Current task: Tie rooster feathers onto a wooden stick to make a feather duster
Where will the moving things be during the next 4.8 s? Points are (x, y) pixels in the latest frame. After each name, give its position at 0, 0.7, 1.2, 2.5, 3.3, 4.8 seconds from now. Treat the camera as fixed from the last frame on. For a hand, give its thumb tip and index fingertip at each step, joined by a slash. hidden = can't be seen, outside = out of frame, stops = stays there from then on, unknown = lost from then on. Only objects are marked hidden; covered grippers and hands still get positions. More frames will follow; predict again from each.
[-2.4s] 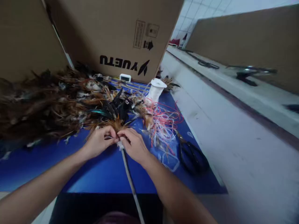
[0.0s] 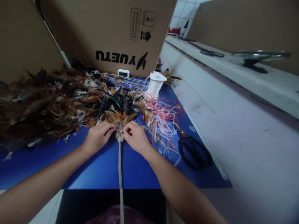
wooden stick with feather head: (120, 134) (121, 130) (111, 121) (110, 111) (72, 97) (67, 96)
left hand: (113, 129)/(115, 129) (123, 135)/(114, 125) (112, 122)/(106, 116) (111, 106)/(118, 109) (70, 93)/(83, 94) (63, 93)/(75, 92)
right hand: (126, 132)/(125, 134) (130, 126)/(127, 124) (135, 121)/(134, 119) (111, 144)/(110, 142) (116, 134)/(115, 134) (122, 107)/(120, 106)

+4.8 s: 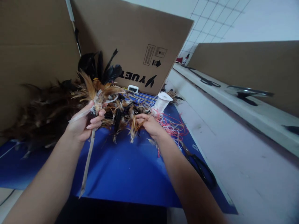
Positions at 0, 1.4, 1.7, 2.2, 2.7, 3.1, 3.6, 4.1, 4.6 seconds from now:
wooden stick with feather head: (97, 107) (119, 122) (119, 126) (121, 127) (123, 125) (124, 125) (121, 124) (117, 121) (124, 123)
brown feather tuft: (135, 126) (132, 111) (128, 114) (132, 115) (131, 115) (131, 116) (128, 115) hidden hidden
brown feather tuft: hidden (131, 144) (131, 144) (131, 144) (131, 144) (131, 144) (131, 144) (130, 138) (146, 120)
left hand: (94, 104)/(105, 104) (121, 118)/(125, 122) (124, 124)/(125, 126) (126, 121)/(127, 127) (128, 123)/(126, 130) (129, 125)/(126, 130) (125, 121)/(122, 129) (121, 117)/(121, 124) (126, 122)/(128, 124)
right hand: (136, 120)/(133, 118) (137, 121)/(138, 116) (126, 127)/(126, 125) (126, 122)/(128, 126) (124, 124)/(126, 128) (125, 126)/(127, 130) (134, 131)/(132, 130) (133, 142)/(133, 144) (135, 126)/(137, 130)

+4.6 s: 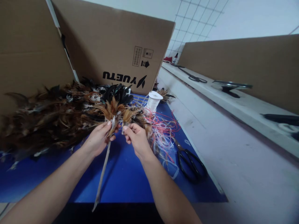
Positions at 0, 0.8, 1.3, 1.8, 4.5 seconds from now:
wooden stick with feather head: (113, 124) (116, 128) (116, 128) (113, 126) (99, 122)
brown feather tuft: (127, 119) (123, 120) (122, 122) (134, 126) hidden
left hand: (115, 123)/(118, 125) (119, 126)/(120, 130) (119, 127)/(120, 130) (116, 125)/(117, 127) (100, 119)/(101, 126)
right hand: (124, 127)/(127, 131) (120, 129)/(121, 132) (121, 129)/(121, 131) (135, 122)/(137, 127) (109, 126)/(110, 126)

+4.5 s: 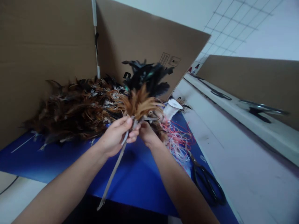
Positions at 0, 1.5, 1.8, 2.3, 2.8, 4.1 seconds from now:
wooden stick with feather head: (134, 123) (139, 132) (139, 132) (138, 133) (139, 131) (142, 134)
left hand: (135, 120)/(135, 126) (149, 134)/(143, 137) (149, 135)/(143, 137) (148, 135)/(142, 138) (146, 131)/(140, 137) (147, 135)/(145, 142)
right hand: (132, 126)/(132, 126) (143, 129)/(143, 130) (143, 130)/(142, 130) (140, 132)/(140, 132) (160, 132)/(154, 132) (146, 133)/(147, 138)

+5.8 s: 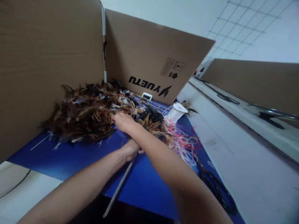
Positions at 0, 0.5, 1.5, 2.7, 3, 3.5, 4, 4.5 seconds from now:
wooden stick with feather head: hidden hidden (146, 140) (147, 141) (148, 142) (148, 140) (150, 136) (152, 137)
brown feather tuft: (114, 119) (119, 124) (152, 134) (151, 137) (151, 138) hidden hidden hidden
right hand: (118, 122)/(113, 123) (118, 117)/(116, 117) (151, 134)/(147, 137) (153, 138)/(148, 140) (152, 138)/(148, 140) (149, 130)/(147, 129) (152, 143)/(150, 145) (155, 136)/(153, 135)

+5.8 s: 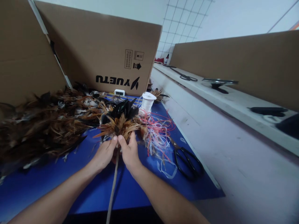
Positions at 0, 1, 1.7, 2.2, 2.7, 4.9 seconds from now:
left hand: (119, 137)/(122, 150) (120, 139)/(124, 146) (121, 138)/(127, 138) (121, 138)/(125, 146) (123, 140)/(124, 148) unknown
right hand: (121, 136)/(125, 127) (122, 137)/(123, 129) (122, 136)/(120, 129) (120, 136)/(119, 130) (116, 140)/(117, 132) (88, 141)/(80, 134)

